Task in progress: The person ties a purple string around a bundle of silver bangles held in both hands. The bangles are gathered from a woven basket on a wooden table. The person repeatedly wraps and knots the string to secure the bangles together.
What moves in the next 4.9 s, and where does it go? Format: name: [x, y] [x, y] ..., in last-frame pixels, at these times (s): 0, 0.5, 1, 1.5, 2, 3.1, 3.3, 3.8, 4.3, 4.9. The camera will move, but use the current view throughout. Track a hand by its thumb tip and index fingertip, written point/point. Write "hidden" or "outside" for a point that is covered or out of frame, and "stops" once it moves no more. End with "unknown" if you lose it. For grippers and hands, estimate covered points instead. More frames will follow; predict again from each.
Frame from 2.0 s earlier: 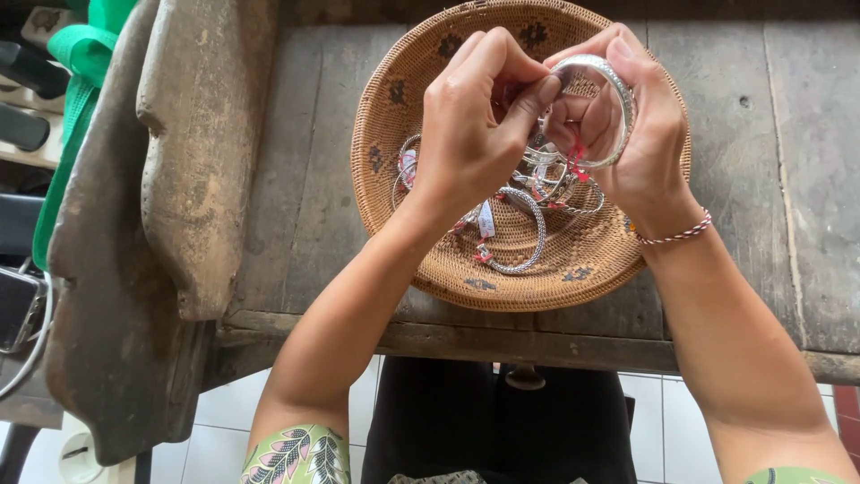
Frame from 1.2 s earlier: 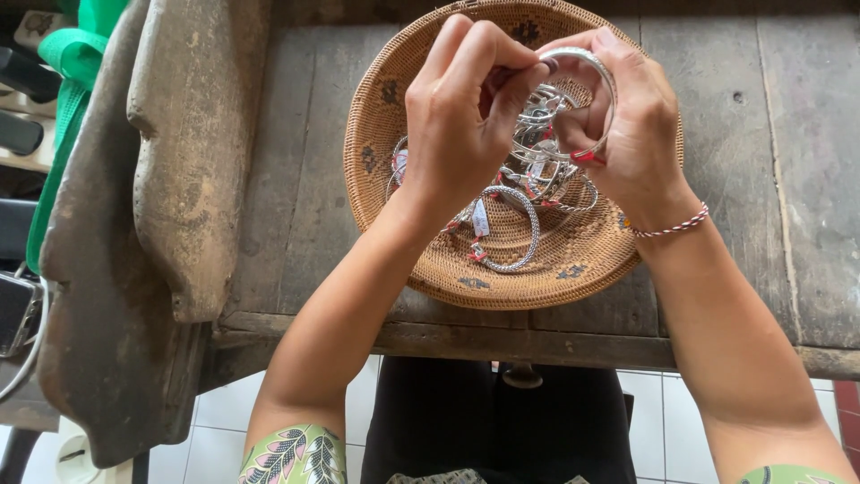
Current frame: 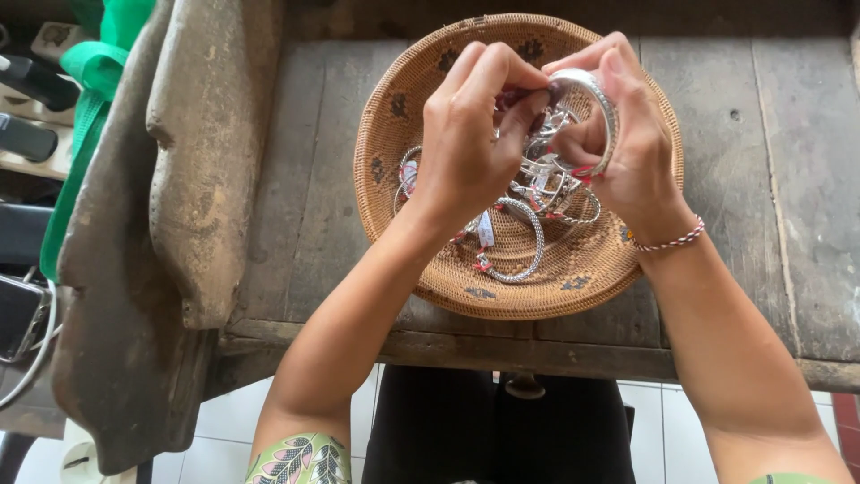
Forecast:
engraved silver bangle: [575, 124] [558, 129] [465, 144] [453, 160] [462, 157] hidden hidden hidden hidden hidden
bundle of smooth silver bangles: hidden hidden [535, 135] [535, 135] [544, 123] [560, 101] [565, 99] [528, 90] [516, 89] [519, 82]
purple cloth string: [511, 101] hidden hidden hidden hidden [480, 95] [486, 99] hidden hidden hidden
wide patterned silver bracelet: hidden hidden [554, 176] hidden hidden [572, 147] [577, 152] [551, 134] [555, 133] [553, 172]
left hand: [539, 95]/[536, 94] [545, 85]/[549, 72] [442, 104]/[454, 107] [431, 119]/[447, 117] [433, 121]/[460, 110] [507, 102]/[510, 75] [522, 100]/[514, 87] [491, 73]/[484, 70] [474, 68]/[481, 58] [475, 63]/[484, 53]
right hand: [604, 61]/[562, 82] [599, 69]/[548, 78] [556, 86]/[549, 79] [518, 168]/[538, 158] [530, 137]/[547, 145] [604, 59]/[579, 68] [610, 54]/[584, 69] [526, 144]/[544, 63] [579, 100]/[585, 42] [551, 138]/[520, 74]

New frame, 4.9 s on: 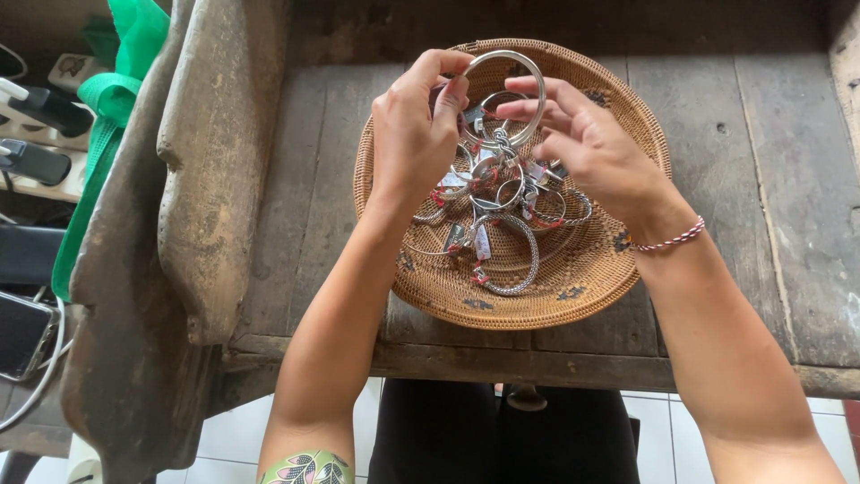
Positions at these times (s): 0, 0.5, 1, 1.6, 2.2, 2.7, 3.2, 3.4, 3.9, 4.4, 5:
bundle of smooth silver bangles: [504, 98] [521, 109] [543, 110] [553, 110] [528, 148] [538, 139] [540, 143] [523, 140] [524, 171] [521, 177] [524, 163]
purple cloth string: hidden [460, 106] [463, 111] [468, 110] [474, 109] [501, 116] [502, 118] [473, 107] [491, 122] [500, 135] [536, 123]
left hand: [463, 81]/[471, 71] [497, 94]/[503, 88] [513, 88]/[495, 73] [554, 140]/[564, 148] [516, 98]/[511, 99] [529, 115]/[528, 114] [530, 117]/[529, 115] [512, 92]/[508, 96] [529, 119]/[521, 119] [527, 132]/[525, 132] [549, 199]/[540, 122]
right hand: [538, 150]/[506, 90] [529, 132]/[521, 126] [518, 167]/[514, 66] [510, 173]/[537, 81] [495, 182]/[510, 106] [497, 178]/[523, 95] [497, 184]/[524, 97] [508, 174]/[514, 90] [525, 140]/[537, 157] [530, 141]/[532, 159] [524, 157]/[517, 135]

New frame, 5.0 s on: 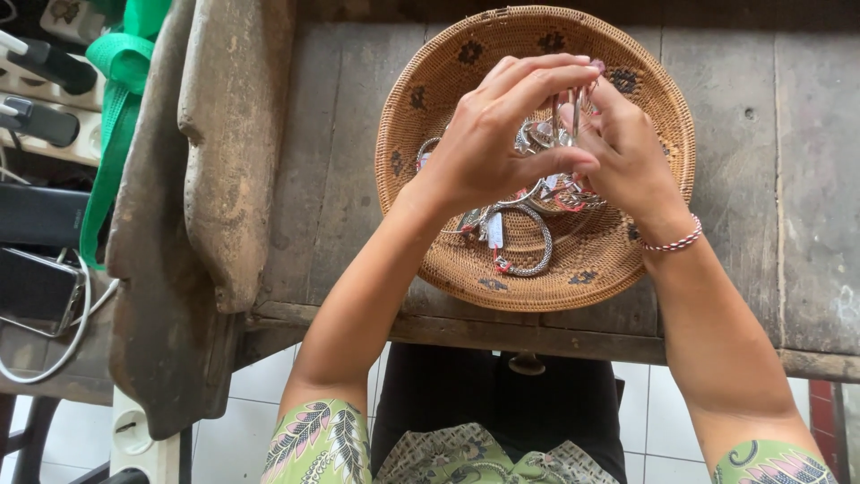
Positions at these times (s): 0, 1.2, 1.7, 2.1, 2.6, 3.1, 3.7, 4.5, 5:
bundle of smooth silver bangles: [567, 121] [576, 141] [574, 148] [567, 162] [551, 167] [561, 155] [562, 157] [553, 165] [549, 166]
purple cloth string: [589, 73] [580, 103] [568, 126] [571, 128] [551, 111] [475, 63] [544, 111] [543, 104] [538, 115]
left hand: [594, 165]/[594, 71] [583, 155]/[587, 133] [584, 168]/[586, 110] [575, 143]/[576, 114] [545, 123]/[536, 117] [459, 58]/[458, 30] [563, 150]/[566, 102] [543, 112]/[545, 109] [532, 114]/[549, 108]
right hand: [562, 112]/[554, 85] [579, 106]/[573, 118] [569, 127]/[565, 140] [562, 125]/[563, 143] [550, 139]/[539, 132] [555, 127]/[551, 74] [549, 127]/[551, 131] [541, 124]/[549, 142] [541, 126]/[546, 140]

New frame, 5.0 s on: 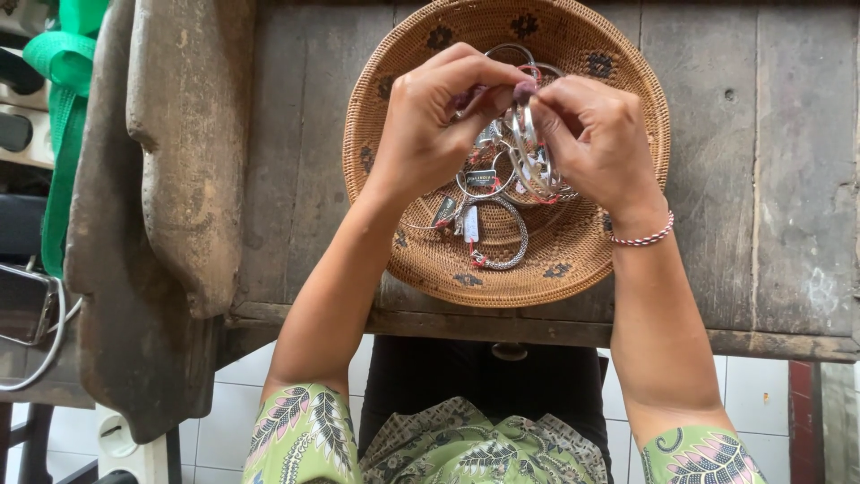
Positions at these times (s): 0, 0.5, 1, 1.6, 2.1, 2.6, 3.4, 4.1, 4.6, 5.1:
bundle of smooth silver bangles: [532, 148] [528, 154] [532, 155] [536, 148] [527, 168] [551, 147] [532, 151] [519, 158] [552, 103] [556, 106]
purple cloth string: [519, 91] [514, 100] [523, 104] [517, 99] [520, 105] [516, 105] [516, 99] [518, 93] [549, 80] [558, 79]
left hand: [512, 91]/[530, 83] [519, 96]/[529, 91] [525, 102]/[529, 95] [522, 95]/[528, 90] [518, 103]/[525, 98] [524, 101]/[535, 97] [516, 95]/[522, 95] [512, 89]/[518, 89] [534, 97]/[538, 89] [562, 144]/[556, 68]
right hand: [524, 103]/[530, 118] [522, 110]/[529, 126] [526, 112]/[519, 117] [528, 102]/[542, 126] [526, 124]/[524, 137] [541, 99]/[550, 120] [524, 108]/[534, 116] [513, 124]/[525, 136] [565, 87]/[554, 49] [557, 77]/[553, 100]

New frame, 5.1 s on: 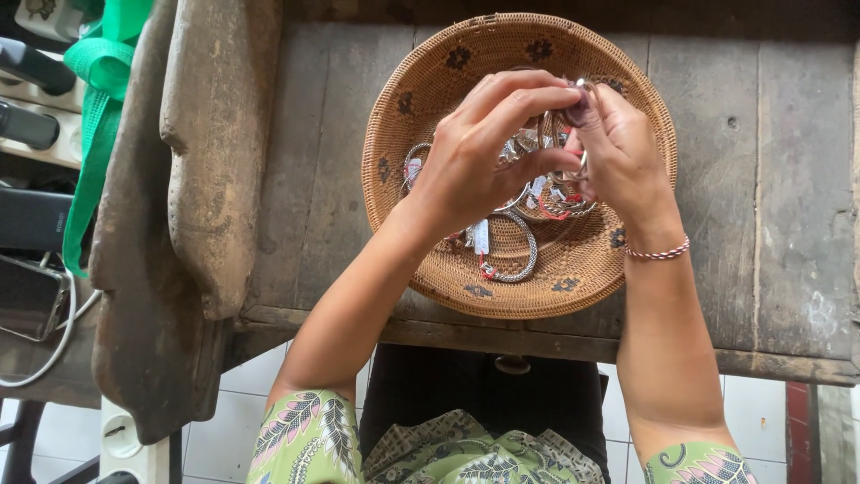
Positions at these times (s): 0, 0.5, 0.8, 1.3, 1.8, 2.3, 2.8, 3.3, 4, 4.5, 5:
bundle of smooth silver bangles: [570, 129] [594, 111] [572, 133] [569, 146] [579, 117] [559, 120] [560, 161] [547, 177] [571, 119] [595, 105] [571, 122]
purple cloth string: [575, 105] [588, 59] [580, 70] [574, 97] [602, 166] [588, 127] [564, 124] [559, 117] [588, 122] [597, 152] [585, 127]
left hand: [576, 166]/[573, 95] [583, 153]/[567, 60] [581, 158]/[566, 68] [563, 131]/[572, 106] [577, 180]/[593, 181] [566, 152]/[584, 139] [548, 112]/[556, 107] [541, 107]/[545, 105] [569, 151]/[578, 141] [570, 156]/[584, 163] [564, 146]/[571, 132]
right hand: [571, 102]/[565, 122] [595, 83]/[592, 90] [575, 102]/[558, 110] [561, 111]/[554, 91] [572, 104]/[564, 100] [591, 148]/[551, 116] [551, 126]/[543, 137] [544, 145]/[531, 136] [576, 139]/[571, 109] [561, 113]/[565, 102] [589, 150]/[566, 113]

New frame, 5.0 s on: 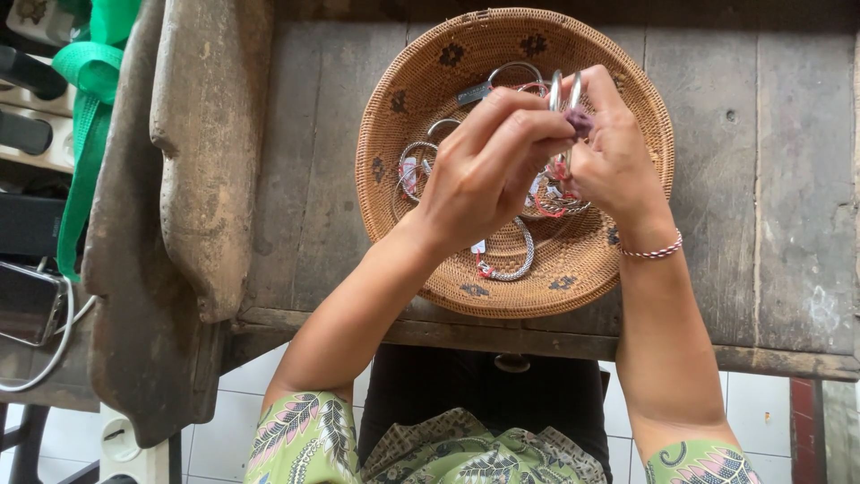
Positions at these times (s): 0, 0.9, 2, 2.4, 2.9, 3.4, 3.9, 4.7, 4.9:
bundle of smooth silver bangles: [566, 117] [541, 150] [581, 98] [558, 119] [526, 150] [566, 107] [565, 101] [532, 150] [543, 141]
purple cloth string: [578, 122] [548, 87] [590, 142] [570, 119] [542, 98] [545, 94] [551, 103] [494, 108] [498, 104]
left hand: [557, 142]/[564, 128] [530, 107]/[539, 102] [566, 149]/[575, 150] [547, 129]/[550, 112] [520, 91]/[523, 92] [553, 129]/[554, 125] [562, 136]/[560, 131] [526, 105]/[519, 108] [526, 111]/[521, 109]
right hand: [585, 145]/[560, 108] [541, 115]/[541, 111] [570, 103]/[582, 94] [568, 125]/[565, 106] [533, 126]/[531, 104] [577, 99]/[570, 101] [572, 99]/[564, 106] [536, 115]/[546, 106] [543, 107]/[565, 117]

